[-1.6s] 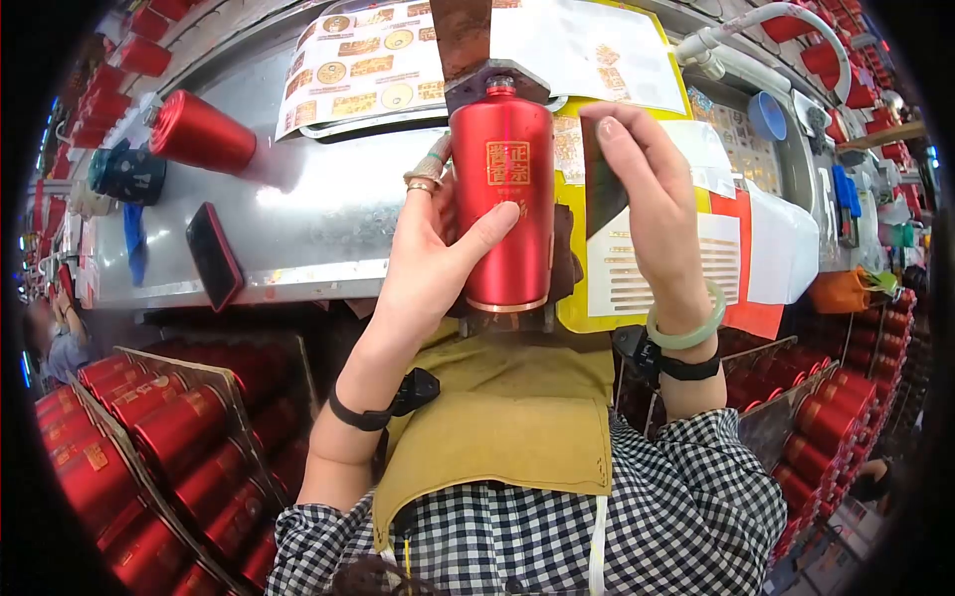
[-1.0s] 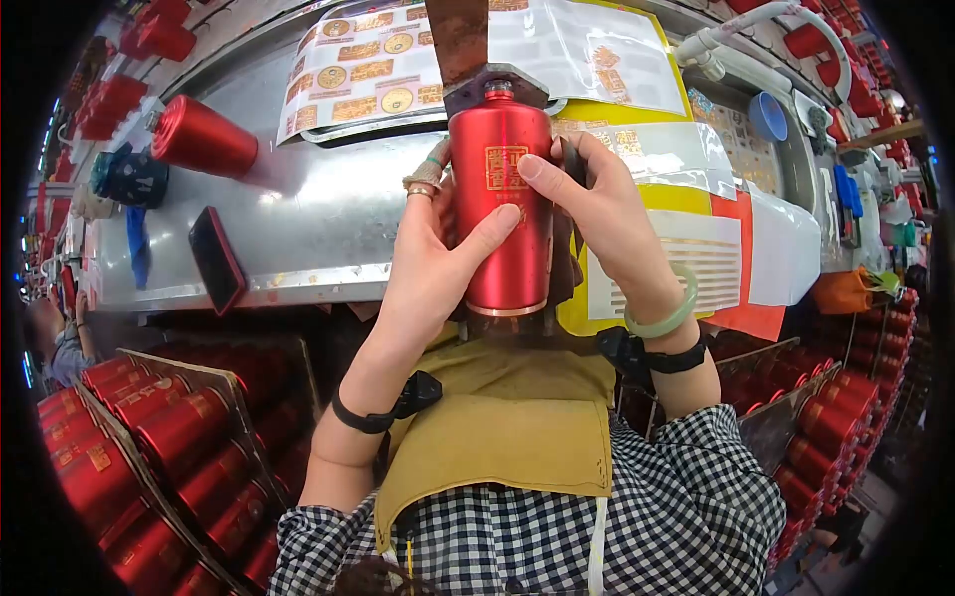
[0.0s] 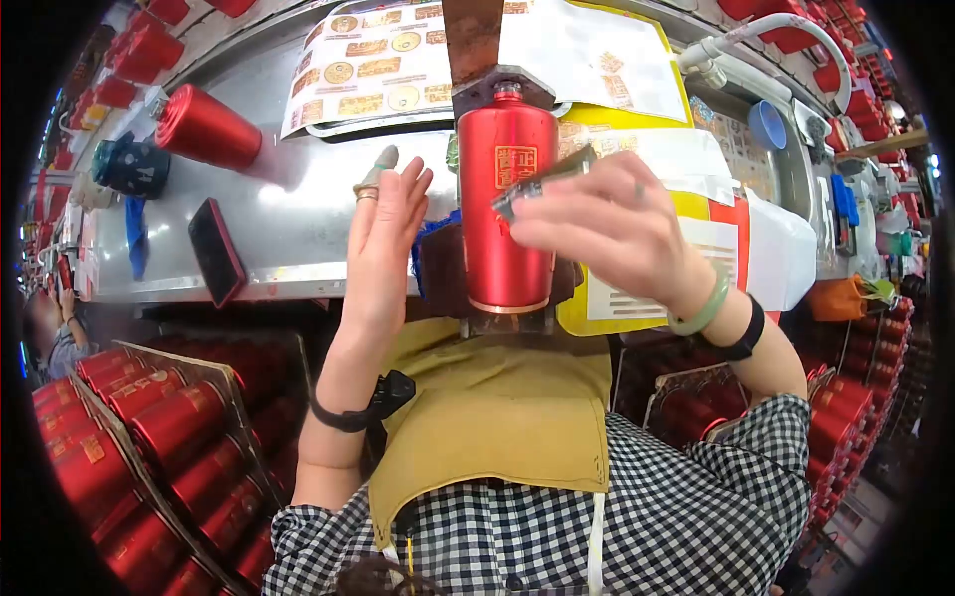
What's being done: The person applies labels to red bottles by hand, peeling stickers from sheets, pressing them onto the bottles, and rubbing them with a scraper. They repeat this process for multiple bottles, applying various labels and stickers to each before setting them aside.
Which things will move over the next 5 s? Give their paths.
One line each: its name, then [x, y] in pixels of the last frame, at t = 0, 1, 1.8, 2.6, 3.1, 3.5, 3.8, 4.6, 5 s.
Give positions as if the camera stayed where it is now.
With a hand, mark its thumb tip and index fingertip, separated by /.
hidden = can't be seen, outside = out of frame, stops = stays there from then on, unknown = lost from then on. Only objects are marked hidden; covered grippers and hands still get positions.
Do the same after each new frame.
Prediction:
dark flat scraper: [540, 182] [491, 318] hidden [498, 330] [504, 339] [510, 208] [477, 287] [511, 169] [550, 280]
left hand: [377, 173]/[398, 152] [349, 173]/[386, 153] [371, 188]/[414, 160] [424, 197]/[470, 162] [531, 309]/[463, 195] [509, 300]/[445, 207] [511, 297]/[449, 202] [512, 293]/[438, 196] [507, 294]/[441, 196]
right hand: [560, 239]/[536, 225] [539, 307]/[514, 318] [534, 125]/[514, 105] [541, 343]/[519, 339] [546, 312]/[530, 302] [540, 203]/[531, 192] [513, 270]/[495, 256] [551, 200]/[525, 189] [564, 312]/[549, 305]

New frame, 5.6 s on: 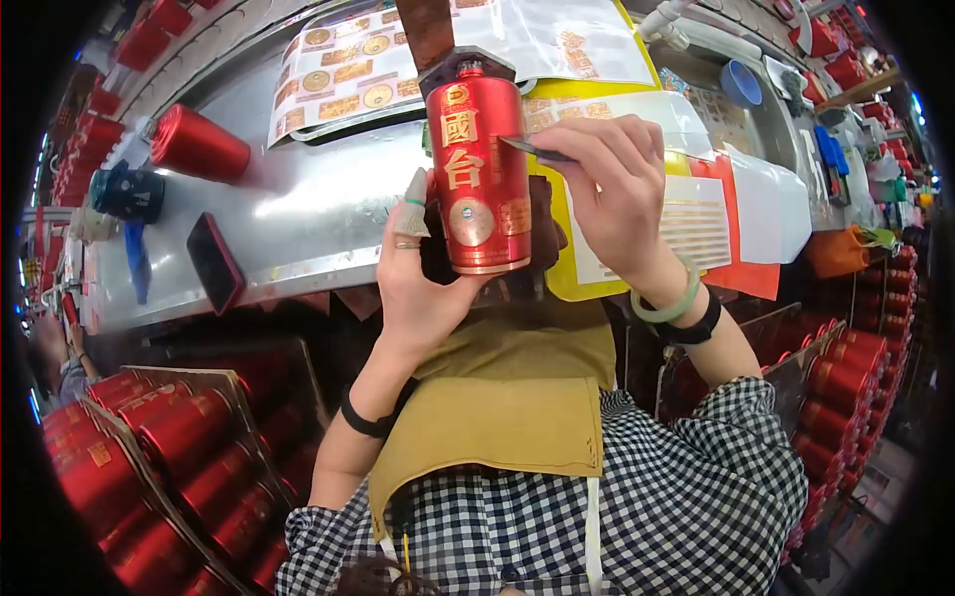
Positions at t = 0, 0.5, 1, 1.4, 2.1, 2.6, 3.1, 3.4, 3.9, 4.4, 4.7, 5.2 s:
red bottle: [480, 173] [482, 170] [491, 175] [620, 281] [810, 457] [813, 473] hidden hidden hidden hidden hidden hidden
red bottle: [198, 145] [198, 145] [198, 145] [198, 145] [198, 145] [198, 145] [198, 145] [219, 148] [342, 173] [490, 171] [504, 169] [507, 173]
dark flat scraper: [534, 150] [481, 298] [621, 196] [714, 196] hidden hidden [798, 206] [688, 185] [511, 264] [623, 226] [660, 214] hidden
left hand: [496, 252]/[427, 171] [479, 261]/[433, 180] [489, 132]/[484, 134] [567, 282]/[548, 171] [639, 247]/[658, 174] [610, 223]/[634, 170] [324, 159]/[252, 128] [227, 132]/[191, 153] [266, 148]/[357, 113] [455, 129]/[476, 138] [485, 200]/[427, 108] [514, 264]/[476, 148]
right hand: [549, 180]/[536, 155] [530, 299]/[505, 299] [588, 218]/[598, 162] [694, 214]/[695, 192] [835, 472]/[829, 479] [841, 486]/[842, 496] [781, 179]/[789, 177] [653, 159]/[661, 144] [464, 284]/[448, 188] [488, 268]/[536, 138] [630, 218]/[641, 197] [742, 251]/[744, 253]

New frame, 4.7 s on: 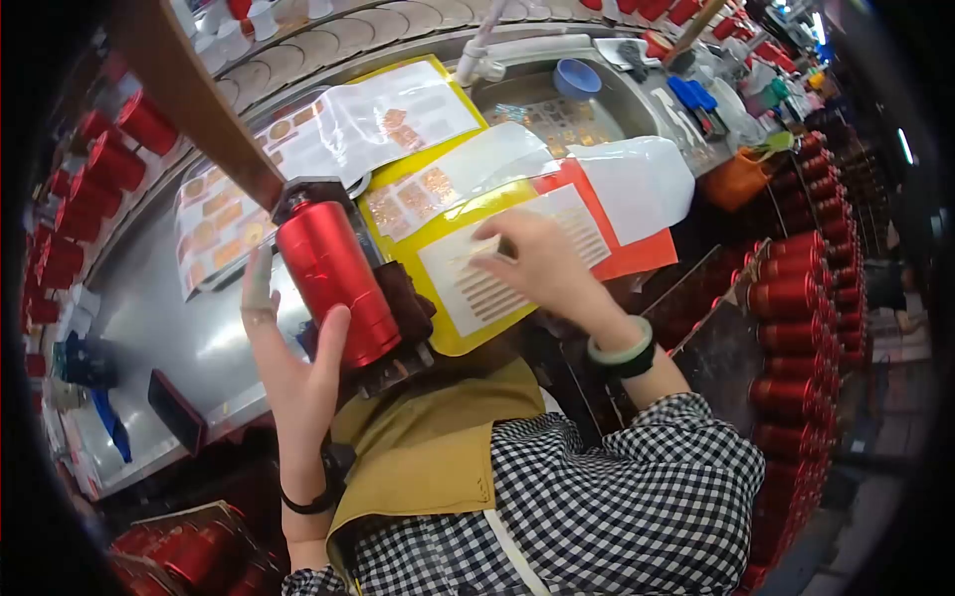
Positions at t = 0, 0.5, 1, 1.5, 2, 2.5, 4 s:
white backing sheet: [634, 185] [639, 180] [690, 156] [719, 174] hidden hidden hidden
left hand: [333, 311]/[261, 251] [390, 348]/[310, 270] [406, 335]/[315, 272] [400, 333]/[318, 277] [397, 334]/[313, 279] [401, 346]/[308, 293] [401, 338]/[305, 279]
right hand: [479, 265]/[484, 240] [621, 234]/[625, 234] [716, 169]/[736, 172] [721, 199]/[728, 194] [644, 137]/[651, 143] [593, 115]/[603, 119] [545, 126]/[548, 122]

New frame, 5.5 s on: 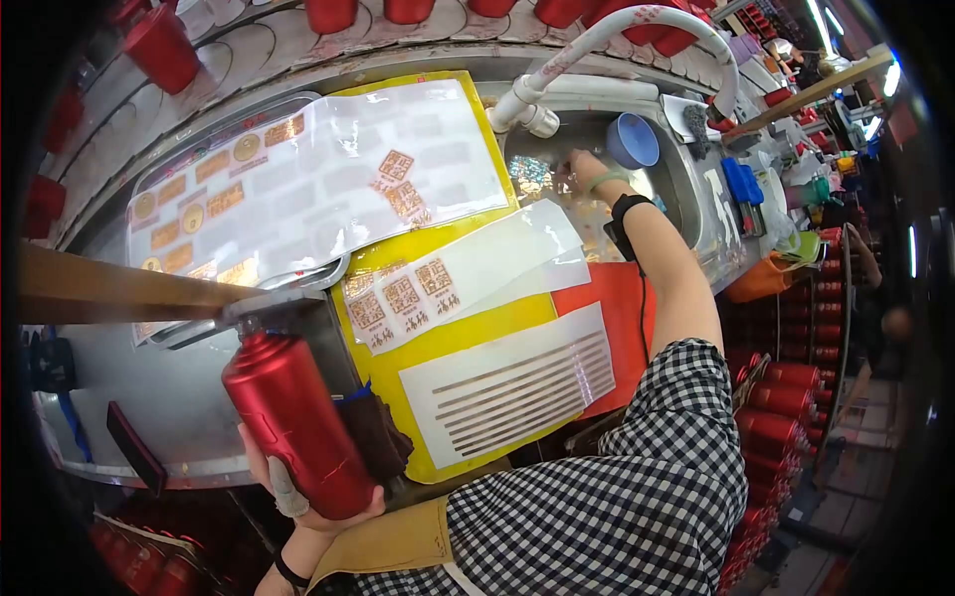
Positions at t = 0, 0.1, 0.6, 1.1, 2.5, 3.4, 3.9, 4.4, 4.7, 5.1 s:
red bottle: [297, 425] [298, 425] [302, 426] [284, 510] [303, 444] [303, 439] stops
dark flat scraper: hidden hidden hidden [445, 345] [340, 525] [316, 387] [315, 383] stops
gold character label: hidden hidden [568, 157] [373, 412] [298, 554] [286, 446] stops
right hand: [563, 180]/[563, 169] [562, 176]/[565, 168] [567, 153]/[568, 150] [409, 350]/[373, 305] [313, 525]/[283, 514] [270, 399]/[249, 366] stops

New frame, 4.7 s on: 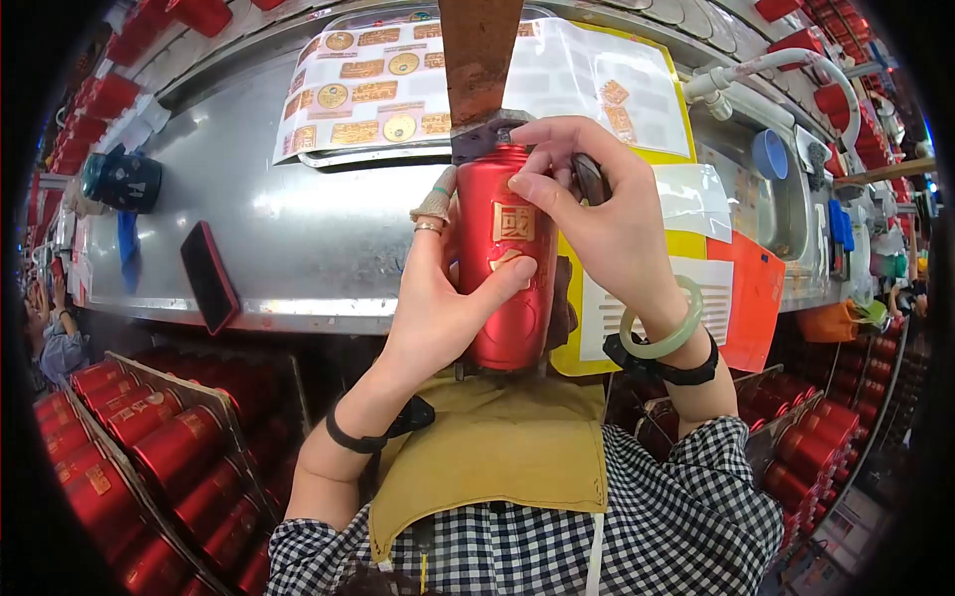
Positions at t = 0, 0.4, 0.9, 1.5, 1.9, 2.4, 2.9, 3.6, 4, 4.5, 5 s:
dark flat scraper: [589, 180] [588, 179] [617, 189] [597, 213] [598, 218] [505, 196] [606, 202] [588, 258] [600, 200] [533, 212] hidden
gold character label: [513, 238] [513, 237] [517, 240] [520, 241] [518, 241] [518, 241] [518, 241] [520, 240] [541, 251] stops
left hand: [531, 263]/[467, 175] [531, 263]/[466, 171] [501, 224]/[452, 159] [499, 203]/[473, 152] [490, 196]/[472, 150] [521, 225]/[471, 156] [517, 227]/[476, 160] [499, 243]/[470, 175] [468, 222]/[477, 176] [398, 202]/[445, 183] [382, 198]/[445, 181]
right hand: [522, 183]/[518, 145] [522, 184]/[518, 145] [571, 157]/[559, 139] [526, 211]/[547, 164] [545, 199]/[549, 160] [550, 174]/[508, 150] [620, 186]/[608, 157] [536, 261]/[552, 203] [600, 197]/[610, 142] [571, 210]/[550, 206] [566, 134]/[546, 99]

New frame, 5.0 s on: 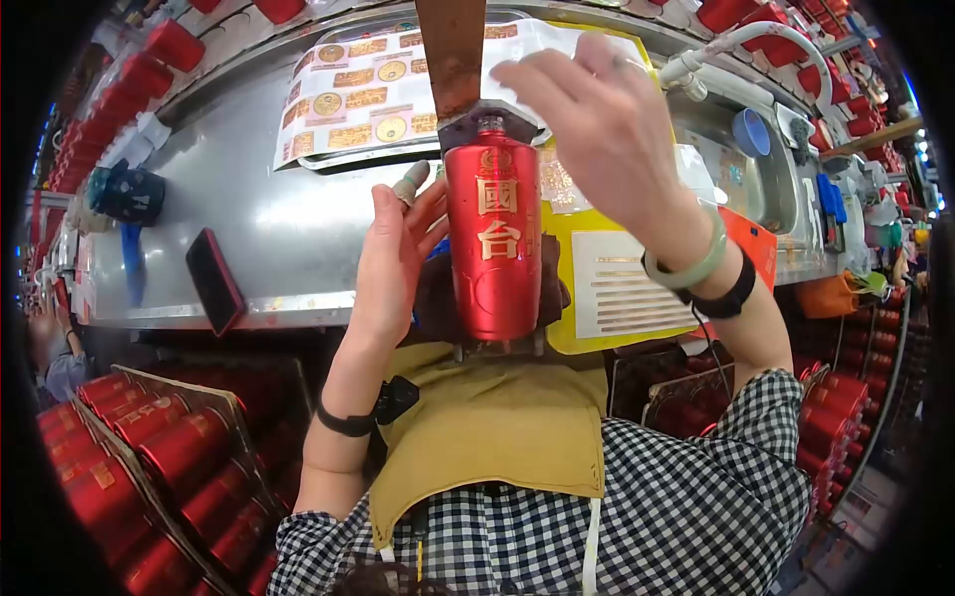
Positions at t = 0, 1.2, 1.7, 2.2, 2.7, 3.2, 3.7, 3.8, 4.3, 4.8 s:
dark flat scraper: hidden hidden [558, 167] [671, 234] [646, 282] [608, 347] [583, 338] [584, 337] [584, 336] [594, 336]
thin gold strip sticker: hidden hidden hidden [649, 262] [629, 241] [533, 341] [511, 337] [513, 336] [516, 336] [521, 335]
left hand: [369, 184]/[429, 171] [378, 165]/[420, 143] [398, 181]/[449, 165] [416, 242]/[433, 190] [496, 321]/[456, 250] [498, 319]/[451, 248] [494, 332]/[447, 251] [494, 332]/[447, 251] [494, 346]/[477, 316] [498, 328]/[495, 325]
right hand: [531, 111]/[508, 80] [482, 283]/[464, 272] [564, 185]/[553, 166] [636, 235]/[652, 221] [636, 246]/[640, 230] [559, 334]/[560, 331] [535, 332]/[541, 327] [536, 329]/[542, 324] [537, 329]/[541, 325] [545, 331]/[548, 327]

